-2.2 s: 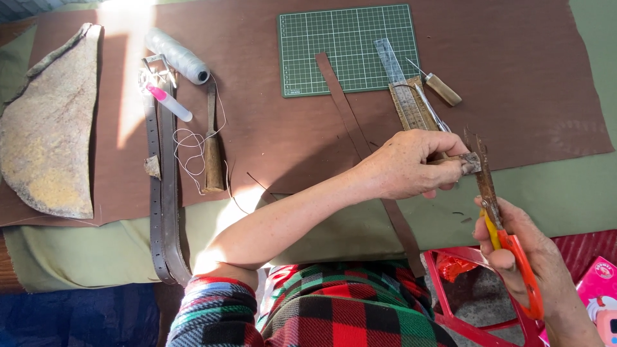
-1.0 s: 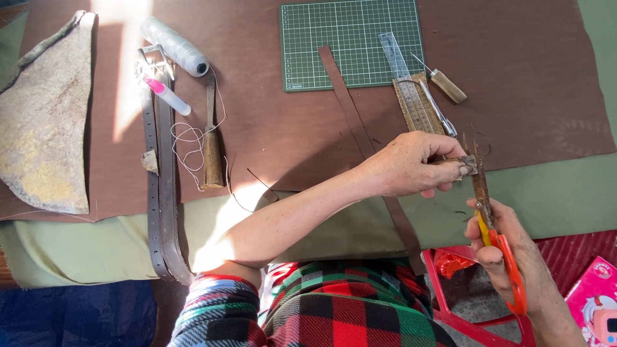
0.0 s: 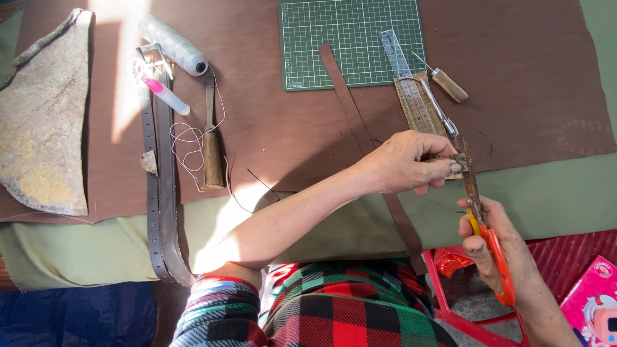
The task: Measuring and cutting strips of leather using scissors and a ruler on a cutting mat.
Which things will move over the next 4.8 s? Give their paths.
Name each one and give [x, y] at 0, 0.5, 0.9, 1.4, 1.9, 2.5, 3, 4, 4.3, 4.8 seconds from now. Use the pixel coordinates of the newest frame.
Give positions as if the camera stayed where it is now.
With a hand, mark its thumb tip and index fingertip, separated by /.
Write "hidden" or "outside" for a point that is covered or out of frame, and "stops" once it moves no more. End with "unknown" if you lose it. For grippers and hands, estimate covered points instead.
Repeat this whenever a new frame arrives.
scissors with red and yellow handles: [478, 216] [475, 212] [473, 209] [522, 139] [519, 140] stops
mottled tan leather strip: [457, 164] [456, 168] [455, 169] [363, 164] [427, 128] [546, 183] [527, 88] [409, 59] [410, 58] [440, 53]
dark brown leather strip: [367, 147] [367, 147] [367, 147] [367, 147] [367, 147] [367, 147] [370, 158] [368, 158] [368, 151] [396, 76]
left hand: [460, 165]/[451, 177] [455, 170]/[452, 181] [457, 170]/[445, 182] [430, 91]/[450, 70] outside/[482, 5] [351, 29]/[337, 48] [341, 63]/[319, 60] [342, 69]/[325, 53] [344, 56]/[334, 47] outside
right hand: [467, 241]/[460, 206] [464, 225]/[453, 205] [452, 218]/[451, 209] [504, 152]/[534, 138] [484, 167]/[493, 95] [555, 86]/[568, 78] [538, 49]/[527, 36] [404, 5]/outside [405, 11]/outside [441, 9]/outside

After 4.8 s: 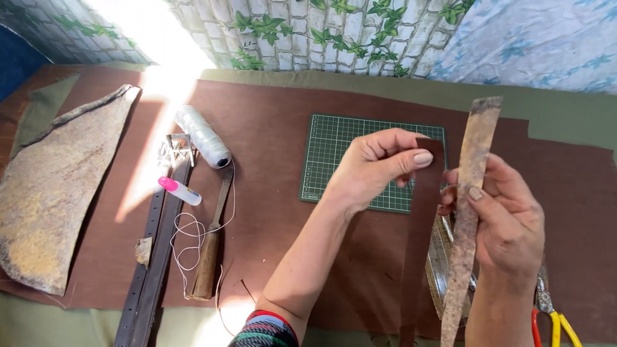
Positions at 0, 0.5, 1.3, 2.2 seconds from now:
mottled tan leather strip: [465, 236] [429, 241] [420, 246] [405, 281]
dark brown leather strip: [415, 265] [397, 246] [397, 242] [469, 210]
left hand: [426, 154]/[424, 155] [415, 137]/[407, 133] [410, 129]/[401, 123] [476, 188]/[473, 175]
right hand: [470, 193]/[477, 155] [429, 194]/[432, 159] [425, 194]/[429, 161] [501, 192]/[515, 186]

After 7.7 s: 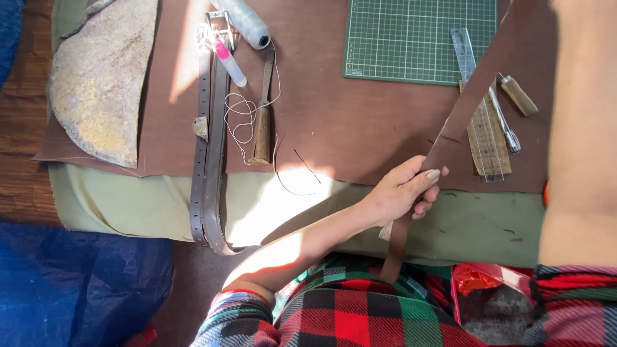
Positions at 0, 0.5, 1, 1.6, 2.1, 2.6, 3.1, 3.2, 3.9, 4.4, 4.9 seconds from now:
dark brown leather strip: [453, 130] [416, 125] [411, 130] [405, 140] [403, 138] [404, 135] [404, 132] [404, 131] [409, 125] stops
left hand: [434, 173]/[443, 175] [407, 175]/[408, 181] [404, 174]/[407, 179] [404, 168]/[409, 171] [406, 166]/[411, 169] [407, 163]/[413, 166] [407, 159]/[412, 162] [407, 158]/[413, 161] [411, 154]/[418, 156] stops

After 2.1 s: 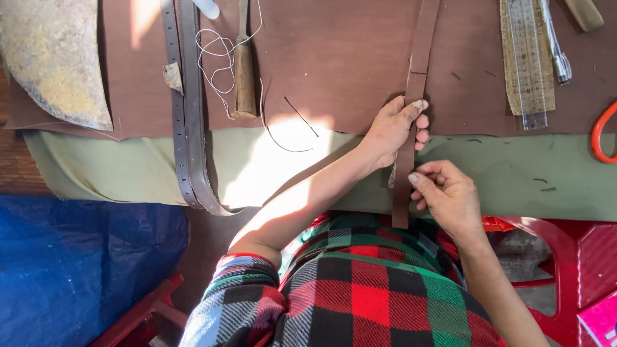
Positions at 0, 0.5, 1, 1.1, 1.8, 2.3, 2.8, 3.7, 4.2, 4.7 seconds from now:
dark brown leather strip: [418, 67] [419, 63] [420, 59] [420, 57] [426, 49] [429, 46] [425, 45] [424, 58] [429, 49] [428, 46]
left hand: [420, 104]/[426, 107] [422, 100]/[428, 103] [421, 95]/[428, 98] [422, 94]/[429, 97] [427, 88]/[435, 90] [430, 85]/[438, 87] [427, 84]/[437, 85] [435, 115]/[428, 119] [426, 146]/[421, 143] [422, 141]/[416, 141]
right hand: [415, 176]/[420, 172] [408, 181]/[415, 171] [404, 182]/[405, 178] [405, 183]/[405, 179] [400, 180]/[402, 185] [403, 177]/[396, 177] [410, 173]/[400, 173] [412, 175]/[403, 175] [410, 178]/[403, 175] [406, 192]/[401, 192]

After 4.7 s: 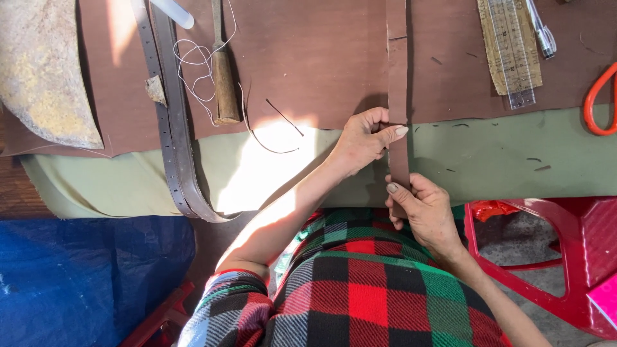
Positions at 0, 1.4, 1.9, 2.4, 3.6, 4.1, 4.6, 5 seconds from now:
left hand: [403, 131]/[397, 132] [402, 135]/[398, 133] [409, 135]/[400, 136] [406, 150]/[392, 144] stops
right hand: [390, 184]/[386, 184] [396, 164]/[393, 175] [397, 164]/[396, 178] [389, 183]/[386, 179] [405, 178]/[414, 171] [402, 178]/[416, 169] [404, 167]/[410, 157] [413, 166]/[405, 167]

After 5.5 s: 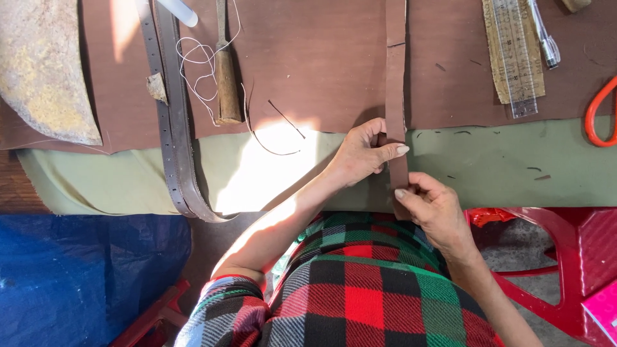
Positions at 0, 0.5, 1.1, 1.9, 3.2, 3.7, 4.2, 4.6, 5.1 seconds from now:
left hand: [408, 149]/[395, 145] [407, 146]/[389, 143] [408, 143]/[392, 139] [410, 145]/[401, 136] [407, 149]/[400, 141] [405, 150]/[397, 145] [406, 150]/[397, 146] [408, 148]/[397, 142] [412, 143]/[405, 133]
right hand: [397, 191]/[400, 179] [398, 187]/[400, 187] [413, 178]/[405, 171] [408, 180]/[414, 166] [405, 175]/[415, 160] [406, 171]/[416, 158] [415, 167]/[415, 162] [407, 165]/[415, 160] [411, 162]/[420, 159]

